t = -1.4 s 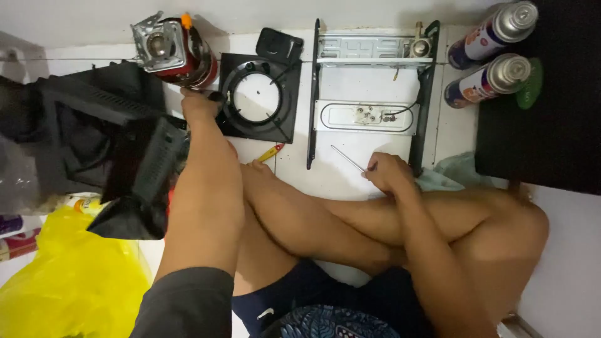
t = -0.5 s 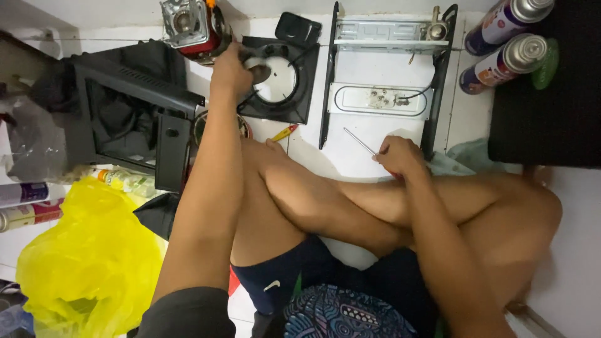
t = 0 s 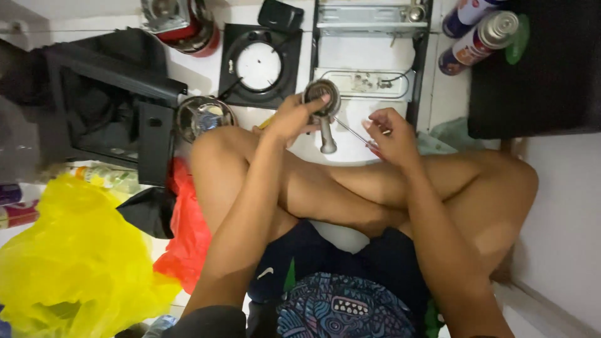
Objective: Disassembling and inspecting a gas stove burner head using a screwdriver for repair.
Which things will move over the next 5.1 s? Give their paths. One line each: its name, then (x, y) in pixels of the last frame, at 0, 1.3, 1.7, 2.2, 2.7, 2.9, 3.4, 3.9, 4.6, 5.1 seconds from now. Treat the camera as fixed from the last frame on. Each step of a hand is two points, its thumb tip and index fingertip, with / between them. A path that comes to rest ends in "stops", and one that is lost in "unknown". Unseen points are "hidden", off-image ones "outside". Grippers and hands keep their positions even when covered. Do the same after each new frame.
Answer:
metal burner body with tube: (322, 103) (344, 120) (350, 121) (333, 109) (345, 114) (348, 121) (350, 123) (344, 125) (350, 121) (349, 131)
gray ring-shaped burner cap: hidden (361, 117) (364, 118) (387, 117) (390, 118) (386, 121) (387, 121) (378, 124) (369, 123) (362, 131)
red-handled screwdriver: (364, 141) hidden (377, 144) stops
left hand: (334, 96)/(321, 98) (352, 104)/(348, 103) (363, 105)/(351, 107) (340, 96)/(328, 96) (342, 89)/(340, 104) (347, 92)/(353, 112) (358, 102)/(352, 114) (342, 113)/(343, 118) (351, 109)/(354, 105) (360, 110)/(359, 114)
right hand: (366, 124)/(372, 118) (374, 117)/(365, 111) (367, 124)/(366, 111) (396, 107)/(391, 106) (387, 110)/(394, 106) (384, 116)/(393, 108) (388, 117)/(397, 110) (380, 119)/(381, 115) (373, 125)/(381, 112) (364, 126)/(369, 121)

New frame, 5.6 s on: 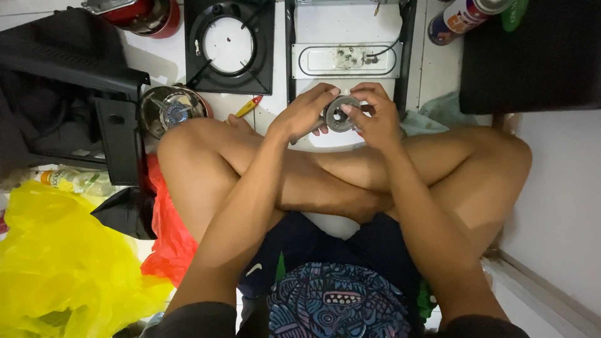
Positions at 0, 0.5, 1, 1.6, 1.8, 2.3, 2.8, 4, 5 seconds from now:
metal burner body with tube: (328, 115) (331, 112) (338, 94) (341, 96) (341, 97) (341, 97) (342, 96) (342, 97) (333, 103)
gray ring-shaped burner cap: (343, 114) (347, 107) (345, 85) (347, 89) (346, 89) (349, 90) (349, 89) (348, 90) (340, 97)
left hand: (335, 91)/(337, 94) (334, 97)/(335, 93) (328, 84)/(332, 74) (329, 77)/(336, 74) (328, 75)/(338, 75) (325, 75)/(337, 74) (328, 75)/(338, 74) (328, 76)/(337, 75) (334, 87)/(334, 81)
right hand: (343, 107)/(348, 99) (350, 101)/(364, 93) (331, 106)/(364, 65) (334, 110)/(365, 68) (334, 111)/(365, 67) (335, 110)/(366, 68) (336, 110)/(367, 68) (335, 110)/(366, 69) (326, 116)/(358, 78)

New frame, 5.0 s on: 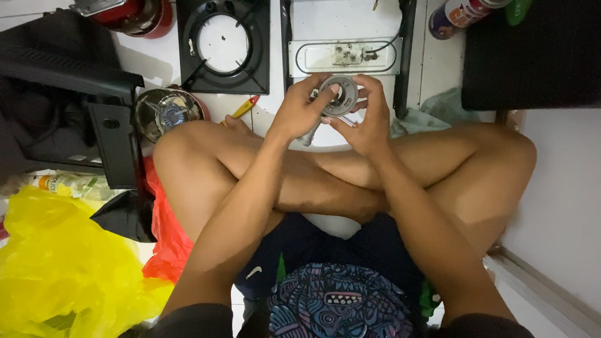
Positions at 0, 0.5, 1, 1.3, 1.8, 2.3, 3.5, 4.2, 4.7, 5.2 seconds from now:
metal burner body with tube: (331, 102) (328, 101) (315, 93) (310, 92) (310, 92) (318, 95) (320, 97) (312, 92) stops
gray ring-shaped burner cap: (338, 96) (334, 94) (321, 84) (314, 84) (316, 83) (323, 87) (326, 90) (321, 85) stops
red-handled screwdriver: (351, 122) (351, 122) (352, 125) (343, 121) (399, 116) (372, 118) (372, 120) (363, 120) stops
left hand: (331, 86)/(332, 80) (331, 86)/(332, 82) (315, 76)/(312, 69) (309, 75)/(304, 69) (312, 75)/(306, 69) (320, 79)/(314, 72) (323, 83)/(320, 75) (318, 77)/(310, 68) (312, 79)/(308, 65) (310, 76)/(311, 65)
right hand: (324, 116)/(356, 76) (328, 123)/(357, 75) (374, 138)/(377, 132) (360, 134)/(366, 126) (425, 128)/(430, 113) (394, 139)/(397, 120) (394, 140)/(398, 121) (368, 129)/(382, 128) (367, 128)/(372, 121) (376, 122)/(384, 117)

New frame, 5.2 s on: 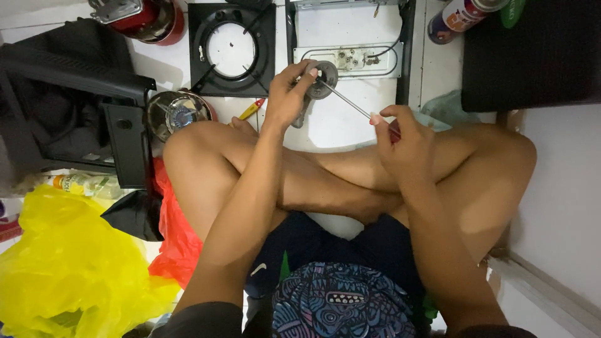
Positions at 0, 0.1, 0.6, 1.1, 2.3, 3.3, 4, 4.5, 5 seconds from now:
red-handled screwdriver: (365, 114) (365, 114) (364, 113) (362, 118) (367, 122) (367, 120) (363, 120) (357, 125) (351, 126)
left hand: (312, 74)/(313, 64) (312, 75)/(315, 65) (314, 76)/(318, 66) (316, 78)/(318, 65) (325, 78)/(320, 70) (323, 78)/(318, 73) (319, 79)/(314, 72) (320, 84)/(314, 74) (317, 78)/(312, 70)
right hand: (376, 118)/(384, 113) (367, 124)/(388, 116) (375, 121)/(380, 115) (363, 126)/(375, 127) (367, 131)/(383, 126) (364, 133)/(382, 119) (359, 131)/(372, 121) (360, 134)/(364, 134) (349, 134)/(354, 135)

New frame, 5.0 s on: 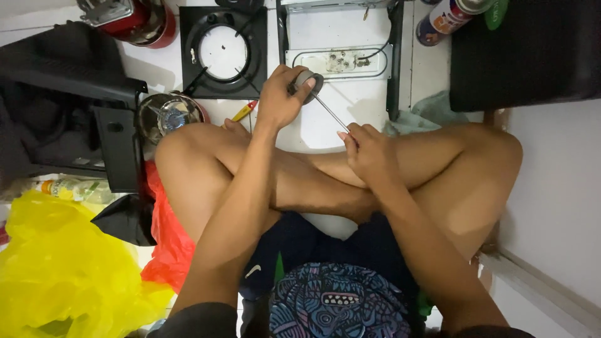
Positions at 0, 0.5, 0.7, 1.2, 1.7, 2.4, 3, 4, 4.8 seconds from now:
red-handled screwdriver: (345, 127) (336, 133) (338, 134) (340, 131) (336, 138) (337, 135) (341, 126) (337, 135) (337, 131)
left hand: (311, 80)/(305, 72) (314, 88)/(308, 79) (315, 89)/(308, 81) (313, 84)/(306, 77) (317, 93)/(312, 84) (313, 83)/(306, 75) (305, 73)/(309, 70) (308, 85)/(309, 82) (310, 84)/(311, 79)
right hand: (342, 135)/(347, 136) (337, 137)/(337, 149) (345, 137)/(337, 142) (337, 134)/(345, 140) (336, 142)/(340, 154) (331, 144)/(339, 138) (341, 138)/(343, 121) (337, 143)/(335, 133) (343, 138)/(339, 128)

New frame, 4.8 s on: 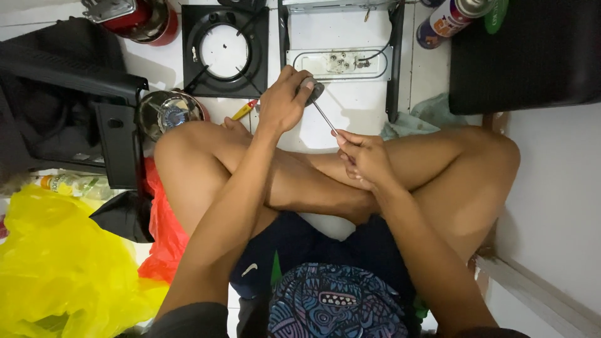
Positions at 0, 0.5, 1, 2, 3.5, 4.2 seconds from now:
right hand: (341, 138)/(337, 129) (353, 134)/(341, 126) (339, 140)/(347, 147) (340, 142)/(334, 143) stops

